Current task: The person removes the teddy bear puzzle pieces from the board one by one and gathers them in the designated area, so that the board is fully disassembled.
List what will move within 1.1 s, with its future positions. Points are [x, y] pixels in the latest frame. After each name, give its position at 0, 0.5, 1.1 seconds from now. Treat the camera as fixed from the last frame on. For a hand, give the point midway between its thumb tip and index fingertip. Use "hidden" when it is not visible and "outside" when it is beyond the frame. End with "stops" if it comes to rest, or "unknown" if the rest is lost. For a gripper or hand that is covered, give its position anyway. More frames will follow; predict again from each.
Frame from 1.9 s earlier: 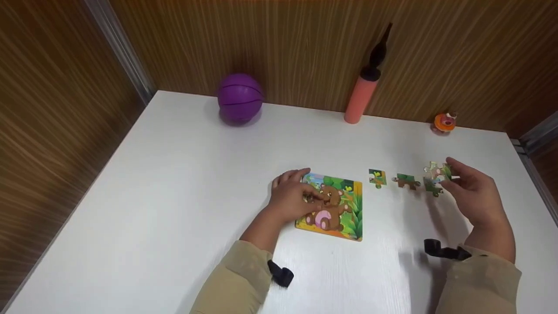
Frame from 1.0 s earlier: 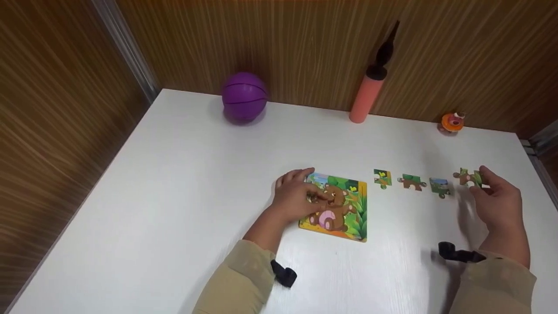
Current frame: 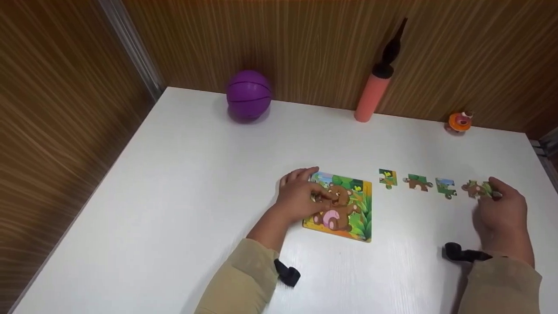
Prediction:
right hand: [495, 186] [492, 186] [476, 172]

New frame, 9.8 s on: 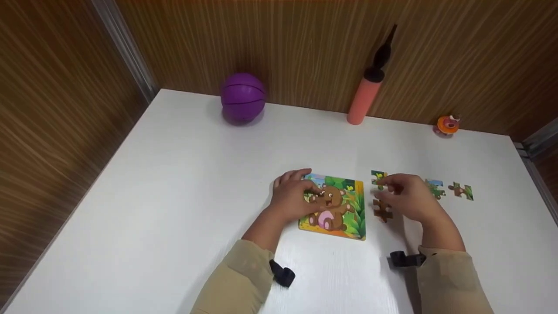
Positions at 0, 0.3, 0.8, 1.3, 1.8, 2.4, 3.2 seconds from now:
right hand: [379, 187] [364, 191] [342, 201] [333, 203] stops

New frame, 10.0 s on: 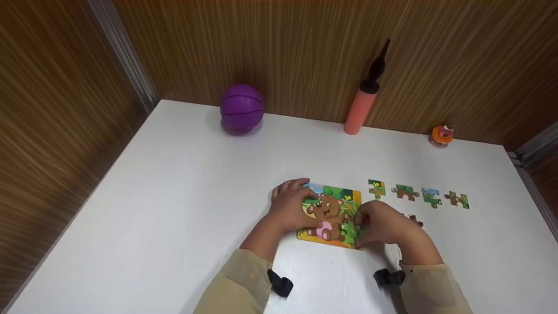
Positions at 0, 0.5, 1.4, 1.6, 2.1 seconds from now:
right hand: [361, 235] [362, 227] [361, 224] [359, 221] [357, 216]

